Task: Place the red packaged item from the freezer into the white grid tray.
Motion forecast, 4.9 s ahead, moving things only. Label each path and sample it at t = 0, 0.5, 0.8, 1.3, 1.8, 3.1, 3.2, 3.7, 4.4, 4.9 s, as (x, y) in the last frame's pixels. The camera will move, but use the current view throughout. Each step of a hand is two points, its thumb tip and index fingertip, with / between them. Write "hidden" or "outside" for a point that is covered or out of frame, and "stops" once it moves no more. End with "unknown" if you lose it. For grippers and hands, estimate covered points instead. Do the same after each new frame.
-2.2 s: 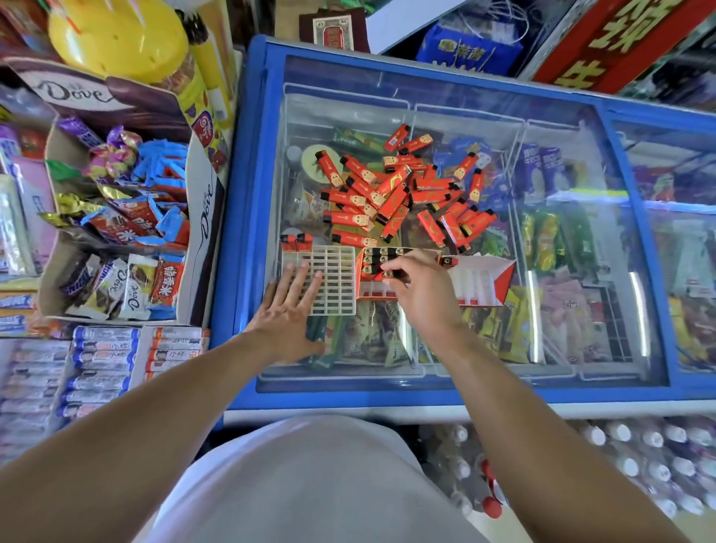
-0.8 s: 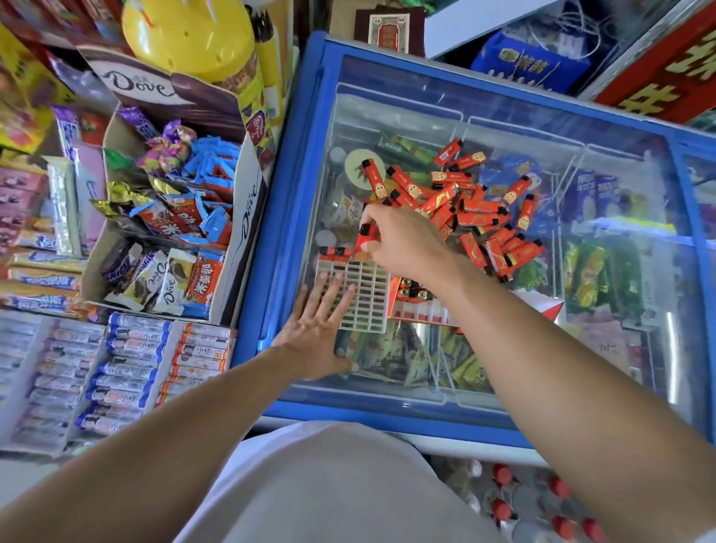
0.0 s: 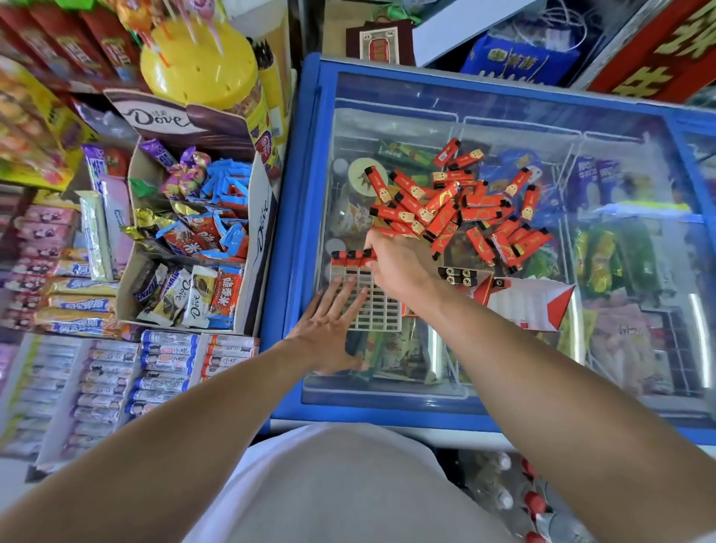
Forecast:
white grid tray: (365, 297) (365, 297) (365, 297) (362, 284) stops
red lighter with black cap: (368, 256) (363, 237) (362, 239) (369, 247) (365, 241) stops
red lighter with black cap: (392, 214) (392, 214) (386, 209) (393, 208) (384, 234) (380, 243) stops
red lighter with black cap: hidden hidden hidden hidden hidden (401, 227) (401, 233) (394, 240) stops
red lighter with black cap: (389, 250) (389, 250) (389, 250) (389, 250) hidden hidden hidden hidden (396, 236) (350, 242)
left hand: (367, 363)/(363, 286) (367, 333)/(355, 264) (367, 335)/(355, 263) (356, 337)/(359, 271) (353, 341)/(356, 265) (343, 345)/(356, 268) (342, 346)/(356, 266) (343, 344)/(352, 264) (344, 342)/(353, 266) (343, 334)/(352, 265)
right hand: (371, 258)/(370, 243) (374, 239)/(360, 224) (388, 211)/(380, 192) (383, 216)/(386, 202) (379, 237)/(380, 225) (398, 244)/(405, 238) (395, 250)/(400, 228) (387, 253)/(393, 231) (408, 238)/(407, 233) (349, 236)/(348, 224)

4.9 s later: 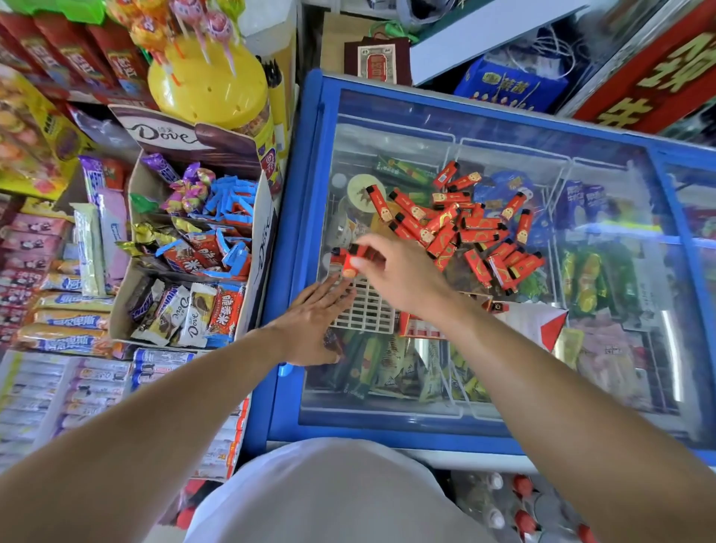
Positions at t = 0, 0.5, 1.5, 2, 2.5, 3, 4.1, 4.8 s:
red lighter with black cap: (352, 261) (336, 269) stops
red lighter with black cap: hidden hidden hidden hidden (416, 221) (407, 220) (353, 266) (351, 265)
right hand: (355, 258)/(354, 246) (343, 270)/(344, 263) (365, 243)/(367, 243) (339, 234)/(343, 230) (411, 247)/(413, 238) (400, 246)/(410, 249) (354, 268)/(356, 258) (349, 269)/(355, 254)

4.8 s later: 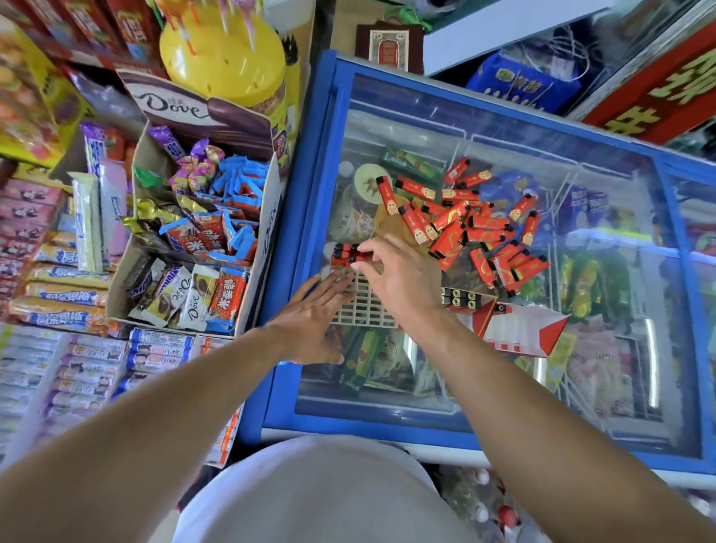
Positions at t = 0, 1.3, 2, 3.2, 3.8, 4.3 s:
red lighter with black cap: hidden (413, 203) (377, 258) (374, 261) stops
left hand: (347, 355)/(355, 283) (354, 340)/(356, 284) (347, 368)/(357, 290) stops
right hand: (357, 261)/(363, 246) (412, 221)/(416, 218) (378, 262)/(376, 247) (381, 264)/(377, 265) (425, 232)/(425, 226) (446, 246)/(459, 248)

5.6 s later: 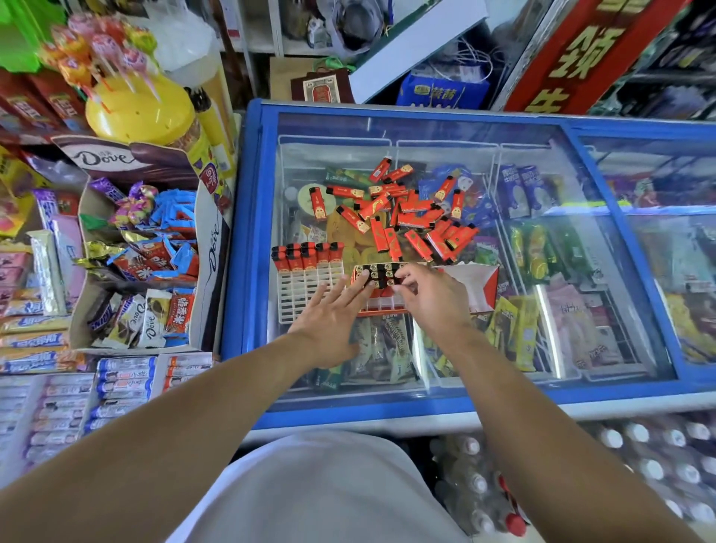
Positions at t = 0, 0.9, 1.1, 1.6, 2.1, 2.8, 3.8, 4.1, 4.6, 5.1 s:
red lighter with black cap: hidden (438, 235) (437, 234) (440, 287) (408, 287) stops
red lighter with black cap: (394, 244) (394, 244) (394, 244) (394, 244) (394, 244) (394, 244) (432, 237) (442, 245) (422, 268) (421, 268)
left hand: (360, 345)/(370, 278) (356, 346)/(371, 280) (359, 347)/(372, 280) (364, 346)/(371, 278) (367, 347)/(372, 278) (338, 341)/(329, 286) (336, 345)/(330, 287) (350, 329)/(347, 266) (365, 332)/(369, 267) (368, 337)/(371, 268)
right hand: (396, 283)/(398, 274) (427, 253)/(433, 251) (425, 254)/(432, 255) (433, 285)/(431, 282) (403, 292)/(403, 280) (414, 263)/(414, 260) (423, 246)/(424, 239) (431, 257)/(439, 261) (418, 270)/(418, 262) (417, 276)/(414, 262)

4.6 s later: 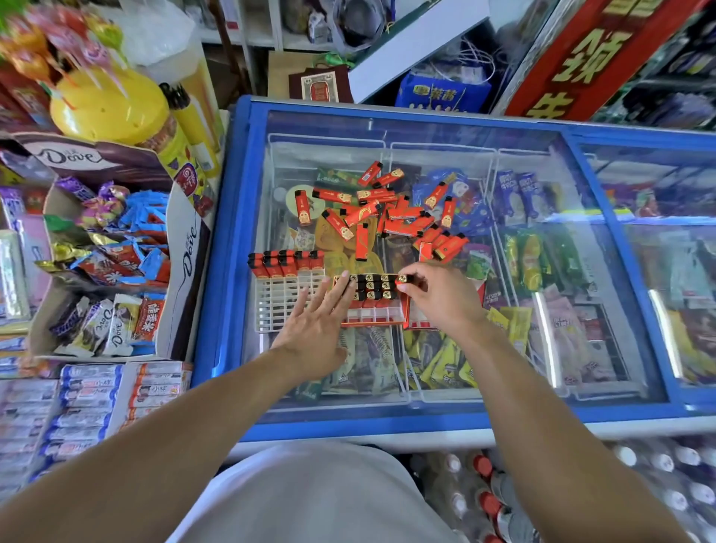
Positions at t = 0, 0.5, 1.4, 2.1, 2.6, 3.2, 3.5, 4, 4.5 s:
red lighter with black cap: hidden (426, 249) (412, 239) (405, 289) stops
red lighter with black cap: (361, 242) (361, 242) (361, 242) (361, 242) (361, 242) (361, 242) (363, 241) (371, 242) (409, 292)
left hand: (343, 345)/(349, 278) (345, 350)/(350, 279) (321, 362)/(309, 296) (346, 346)/(346, 284) (343, 347)/(346, 282) (316, 352)/(299, 296) (308, 356)/(299, 300) (309, 358)/(299, 300) (342, 346)/(345, 287)
right hand: (400, 282)/(401, 274) (399, 288)/(397, 274) (406, 249)/(414, 243) (402, 291)/(406, 281) (404, 294)/(405, 283) (368, 247)/(379, 251) (358, 244)/(376, 240) (367, 240)/(372, 237) (404, 299)/(411, 286)

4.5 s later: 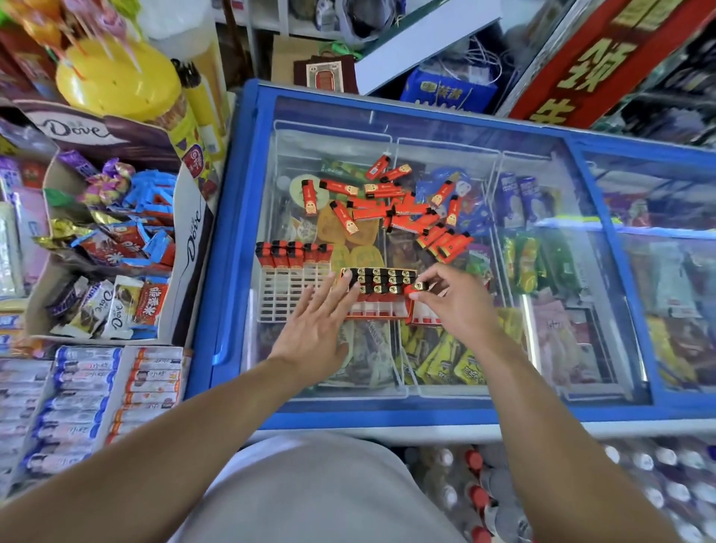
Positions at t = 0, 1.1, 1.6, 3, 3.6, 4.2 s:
red lighter with black cap: (455, 247) (454, 247) (461, 256) (444, 283) (441, 281) hidden
left hand: (346, 338)/(352, 279) (350, 344)/(356, 280) (364, 336)/(372, 278) (385, 339)/(414, 280) (359, 331)/(360, 272) (320, 344)/(309, 287)
right hand: (411, 294)/(418, 282) (443, 235)/(463, 245) (460, 247)/(466, 234) (442, 288)/(442, 276) (441, 285)/(443, 276) (356, 222)/(360, 209)

